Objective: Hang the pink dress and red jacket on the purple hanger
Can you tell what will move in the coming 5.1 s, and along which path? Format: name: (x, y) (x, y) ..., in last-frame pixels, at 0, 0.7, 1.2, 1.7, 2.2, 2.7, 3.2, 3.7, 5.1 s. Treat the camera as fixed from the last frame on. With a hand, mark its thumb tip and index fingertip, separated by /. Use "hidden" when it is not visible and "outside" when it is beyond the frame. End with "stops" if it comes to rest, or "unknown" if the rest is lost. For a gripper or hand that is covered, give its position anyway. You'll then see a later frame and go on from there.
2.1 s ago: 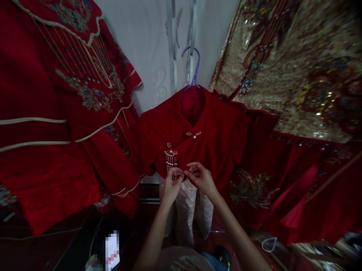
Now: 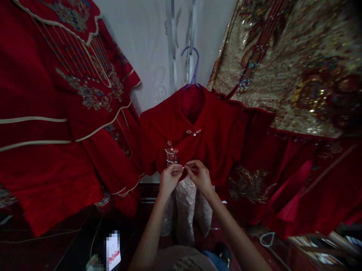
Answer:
red jacket: (193, 138) (193, 137) (193, 138) (194, 140) (194, 141) (198, 144) (202, 144) (198, 144) (139, 142)
left hand: (183, 171)/(182, 167) (182, 172)/(182, 168) (179, 171)/(179, 169) (170, 152)/(171, 148) (177, 146)/(179, 145) (198, 135)/(194, 127) (197, 135)/(196, 131) (193, 133)/(195, 135) (134, 111)/(135, 107)
right hand: (189, 166)/(188, 165) (188, 169)/(189, 165) (184, 172)/(185, 169) (188, 184)/(188, 179) (188, 187)/(189, 182) (202, 195)/(202, 188) (213, 200)/(212, 191) (209, 198)/(209, 190) (226, 102)/(229, 115)

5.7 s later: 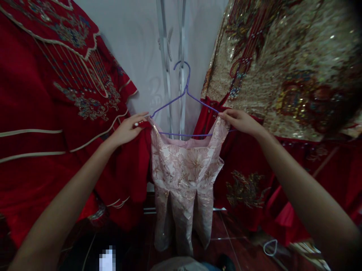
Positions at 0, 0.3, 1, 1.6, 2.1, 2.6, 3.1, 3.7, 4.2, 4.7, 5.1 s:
red jacket: (136, 162) (149, 157) (141, 180) (176, 184) (177, 182) (176, 193) (146, 170) (128, 175) stops
pink dress: (184, 183) (191, 181) (186, 193) (217, 201) (224, 204) (220, 200) (206, 194) (190, 189) (189, 191) stops
left hand: (143, 127)/(148, 126) (149, 122)/(154, 120) (138, 151)/(138, 152) (195, 142)/(200, 142) (183, 156)/(190, 157) (192, 157)/(200, 157) (141, 136)/(142, 134) (126, 131)/(125, 130) (123, 136)/(123, 134) (125, 135)/(121, 132) (126, 132)/(122, 129)
right hand: (219, 116)/(221, 122) (223, 117)/(220, 120) (248, 147)/(245, 147) (257, 132)/(254, 136) (271, 128)/(269, 131) (238, 114)/(236, 119) (233, 105)/(233, 108) (228, 109)/(229, 111) stops

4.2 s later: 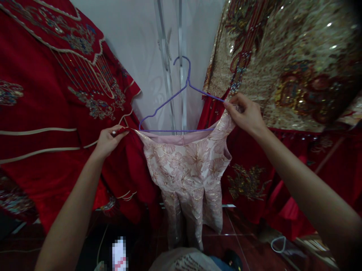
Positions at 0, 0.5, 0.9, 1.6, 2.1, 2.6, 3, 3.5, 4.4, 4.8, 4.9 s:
red jacket: (137, 172) (136, 173) (136, 170) (153, 156) (133, 154) (165, 121) (166, 122) (174, 127) (172, 127) (176, 126) (178, 125)
pink dress: (189, 181) (190, 183) (189, 183) (200, 183) (192, 180) (193, 177) (193, 177) (194, 178) (191, 176) (190, 174) (188, 173)
left hand: (129, 133)/(128, 131) (130, 132)/(127, 129) (131, 129)/(127, 127) (153, 112)/(152, 111) (141, 110)/(141, 112) (165, 108)/(165, 110) (166, 107)/(163, 114) (165, 110)/(161, 120) (164, 109)/(160, 119) stops
right hand: (225, 104)/(227, 106) (225, 105)/(227, 107) (225, 105)/(227, 106) (225, 106)/(227, 108) (219, 104)/(224, 111) (199, 124)/(197, 129) (179, 133)/(179, 140) (189, 131)/(192, 125) (185, 133)/(185, 126) (222, 126)/(222, 123) (228, 124)/(228, 123)

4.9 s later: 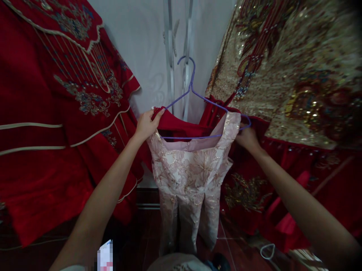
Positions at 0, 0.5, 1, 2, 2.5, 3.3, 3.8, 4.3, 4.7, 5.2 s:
red jacket: (178, 128) (186, 125) (182, 126) (191, 143) (189, 150) stops
pink dress: (188, 185) (179, 217) stops
left hand: (164, 111)/(156, 121) (153, 107)/(149, 117) (138, 126)/(140, 119) (176, 132)/(174, 131) (185, 144)/(185, 134) (186, 146)/(188, 143) (188, 145)/(188, 146) (187, 142)/(186, 142) (183, 152)/(188, 149) (178, 169)/(179, 170)
right hand: (231, 131)/(231, 129) (244, 114)/(247, 114) (232, 127)/(236, 122) (193, 132)/(196, 129) (191, 141)/(194, 132) (193, 142)/(189, 136) (191, 143)/(189, 134) (184, 162)/(196, 134) (206, 169)/(205, 161) (181, 175)/(187, 166)

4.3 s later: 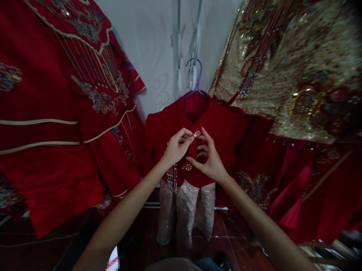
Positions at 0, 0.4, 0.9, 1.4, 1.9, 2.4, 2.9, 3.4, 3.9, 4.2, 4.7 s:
left hand: (194, 138)/(193, 138) (191, 148)/(194, 145) (185, 163)/(186, 165) (175, 154)/(168, 146) (172, 153)/(170, 147) (174, 150)/(171, 146) (173, 150)/(171, 146) (172, 162)/(171, 158) (173, 170)/(176, 162) (174, 170)/(175, 166) (175, 171)/(174, 166)
right hand: (192, 157)/(203, 130) (213, 162)/(211, 156) (189, 169)/(194, 161) (178, 170)/(184, 160) (178, 149)/(179, 146) (177, 145)/(178, 143) (177, 147)/(177, 144) (185, 158)/(184, 156) (185, 169)/(185, 167) (182, 169)/(183, 170) (179, 167)/(180, 167)

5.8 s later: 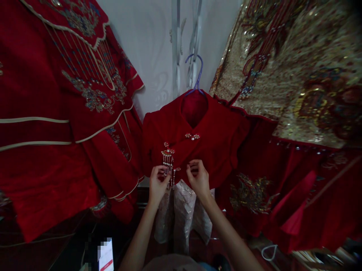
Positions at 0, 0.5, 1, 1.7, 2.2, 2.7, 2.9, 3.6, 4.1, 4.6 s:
red jacket: (193, 142) (192, 142) (192, 142) (194, 146) (194, 145) (196, 147) (197, 146) (197, 131) (193, 118) (137, 160)
pink dress: (183, 211) (183, 211) (183, 211) (183, 211) (183, 211) (183, 211) (183, 211) (183, 211) (183, 211) (207, 189)
left hand: (170, 172)/(168, 168) (175, 172)/(174, 169) (175, 174)/(173, 173) (166, 152)/(170, 148) (169, 152)/(168, 149) (196, 142)/(194, 135) (196, 140)/(195, 134) (174, 129)/(172, 115) (151, 110)/(149, 110) (134, 120)/(134, 115)
right hand: (188, 166)/(189, 164) (182, 173)/(181, 167) (179, 174)/(182, 172) (188, 193)/(192, 190) (184, 193)/(188, 189) (196, 197)/(196, 196) (199, 197)/(199, 197) (194, 131)/(205, 121) (233, 105)/(234, 115) (238, 117)/(235, 119)

